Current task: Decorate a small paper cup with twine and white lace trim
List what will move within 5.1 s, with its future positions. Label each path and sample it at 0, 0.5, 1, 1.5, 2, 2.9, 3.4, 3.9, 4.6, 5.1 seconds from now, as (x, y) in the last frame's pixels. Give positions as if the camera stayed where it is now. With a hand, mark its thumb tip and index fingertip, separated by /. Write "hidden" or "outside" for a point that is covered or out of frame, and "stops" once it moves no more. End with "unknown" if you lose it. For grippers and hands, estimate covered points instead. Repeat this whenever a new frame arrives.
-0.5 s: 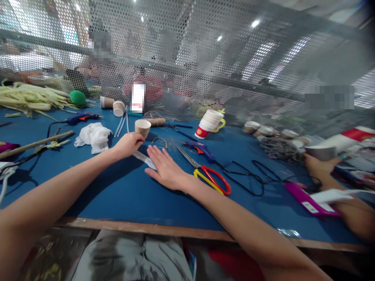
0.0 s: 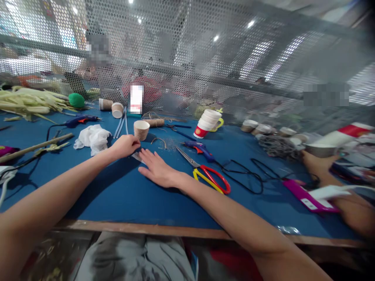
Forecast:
white lace strip: (139, 158) (161, 171) (158, 166) (150, 145) (144, 140) (144, 140) (144, 139) (144, 136) stops
red and yellow scissors: (203, 172) (203, 172) (203, 172) (203, 172) (203, 172) (203, 172) (201, 167) (195, 171) (197, 185) (198, 185)
left hand: (139, 145)/(140, 146) (139, 152)/(137, 153) (143, 141)/(143, 142) (140, 115)/(141, 117) (142, 112)/(143, 112) (147, 145)/(147, 146) (149, 150)/(149, 148) (148, 144)/(149, 143) (146, 138)/(147, 136) (146, 138)/(147, 136)
right hand: (140, 167)/(139, 152) (173, 171)/(175, 173) (175, 176)/(176, 180) (158, 159)/(157, 156) (147, 149)/(147, 148) (179, 160)/(179, 155) (201, 174)/(201, 159) (206, 153)/(180, 163) (202, 162)/(179, 183) (203, 161)/(179, 182)

